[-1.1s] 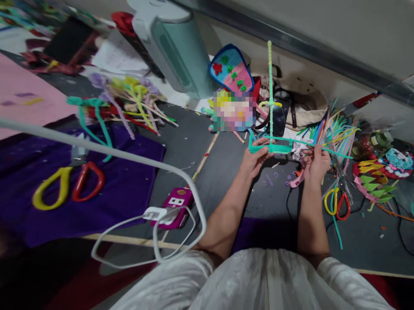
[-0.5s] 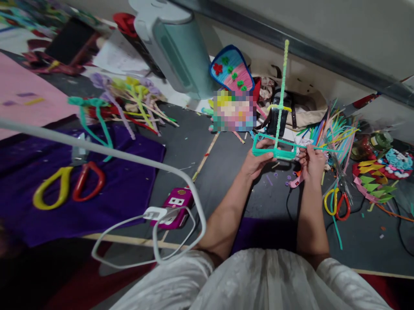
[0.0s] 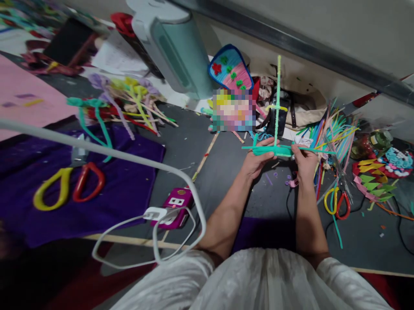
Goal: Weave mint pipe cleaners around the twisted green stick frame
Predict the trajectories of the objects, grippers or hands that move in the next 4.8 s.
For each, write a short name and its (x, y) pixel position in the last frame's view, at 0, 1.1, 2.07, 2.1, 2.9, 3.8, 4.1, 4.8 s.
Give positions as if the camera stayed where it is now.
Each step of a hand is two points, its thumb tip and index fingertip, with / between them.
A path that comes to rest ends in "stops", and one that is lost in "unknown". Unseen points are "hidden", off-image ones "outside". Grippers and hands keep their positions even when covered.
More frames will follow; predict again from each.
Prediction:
mint pipe cleaner: (285, 149) (279, 146) (265, 149) (265, 149) (265, 148) (273, 150) (277, 151) (270, 152)
right hand: (293, 145)/(293, 148) (310, 142)/(311, 143) (302, 142)/(302, 150) (302, 142)/(302, 149) (303, 143)/(302, 150) (289, 150)/(285, 144) (267, 159)/(257, 151) (269, 160)/(259, 157)

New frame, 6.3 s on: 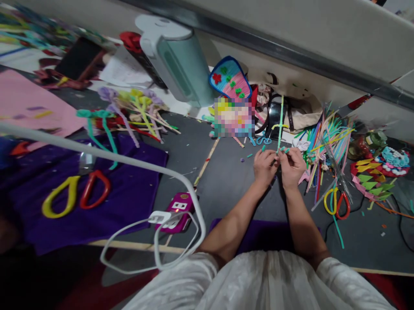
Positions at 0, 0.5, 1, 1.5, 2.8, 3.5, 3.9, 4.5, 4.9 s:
twisted green stick frame with mint base: (279, 145) (272, 144) (278, 146) (273, 146) (270, 146) (269, 145) (269, 146) (271, 148) (272, 148)
left hand: (279, 158)/(280, 160) (274, 155)/(275, 157) (277, 158)/(280, 158) (268, 151)/(266, 153) (268, 150)/(264, 153) (270, 151)/(265, 152) (271, 152)/(266, 152) stops
right hand: (281, 153)/(279, 152) (277, 157)/(274, 148) (280, 154)/(273, 154) (278, 153)/(275, 153) (278, 153)/(275, 155) (283, 151)/(282, 151) (278, 151)/(282, 148) (279, 152)/(287, 148) (279, 151)/(284, 149)

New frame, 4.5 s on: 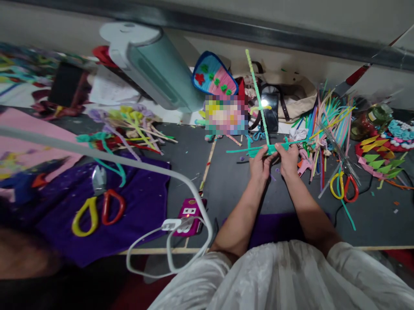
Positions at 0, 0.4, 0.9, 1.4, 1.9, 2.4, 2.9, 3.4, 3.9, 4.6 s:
twisted green stick frame with mint base: (268, 141) (269, 141) (271, 142) (272, 143) (266, 141) (266, 137) (271, 135) (281, 134) (268, 132) (271, 128)
left hand: (267, 146)/(264, 148) (269, 145)/(265, 147) (271, 146)/(267, 147) (270, 145)/(267, 148) (267, 145)/(264, 147) (268, 145)/(264, 145) (270, 145)/(267, 146) (273, 146)/(269, 147) (268, 145)/(265, 139) (268, 144)/(264, 143)
right hand: (276, 144)/(284, 138) (276, 142)/(281, 140) (273, 145)/(276, 145) (274, 146)/(277, 145) (276, 143)/(279, 144) (271, 146)/(270, 144) (272, 144)/(273, 141) (270, 147)/(274, 144) (267, 146)/(268, 138) (263, 150)/(263, 134)

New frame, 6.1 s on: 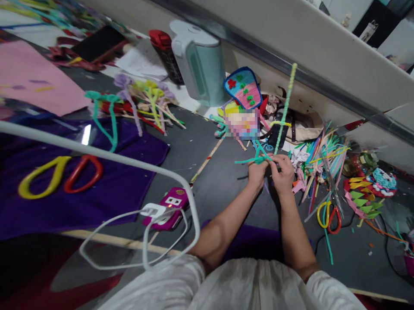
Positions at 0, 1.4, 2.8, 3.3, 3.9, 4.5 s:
twisted green stick frame with mint base: (276, 151) (270, 153) (274, 153) (278, 155) (281, 156) (286, 156)
mint pipe cleaner: (271, 158) (270, 159) (273, 159) (276, 161) (280, 161) (284, 161)
right hand: (272, 161)/(269, 160) (281, 159)/(280, 160) (275, 162)/(278, 158) (280, 160)/(281, 160) (284, 160)/(284, 161) (288, 159)/(288, 159)

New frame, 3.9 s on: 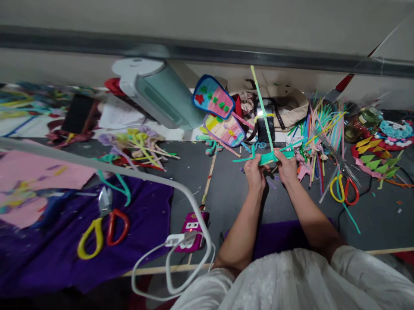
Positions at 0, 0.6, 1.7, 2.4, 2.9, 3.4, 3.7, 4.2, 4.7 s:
left hand: (261, 153)/(261, 159) (257, 152)/(255, 157) (259, 152)/(257, 155) (265, 156)/(261, 158) (264, 155)/(260, 156) (262, 154)/(259, 156) (262, 154)/(257, 153) (261, 154)/(258, 150) (259, 153)/(255, 156)

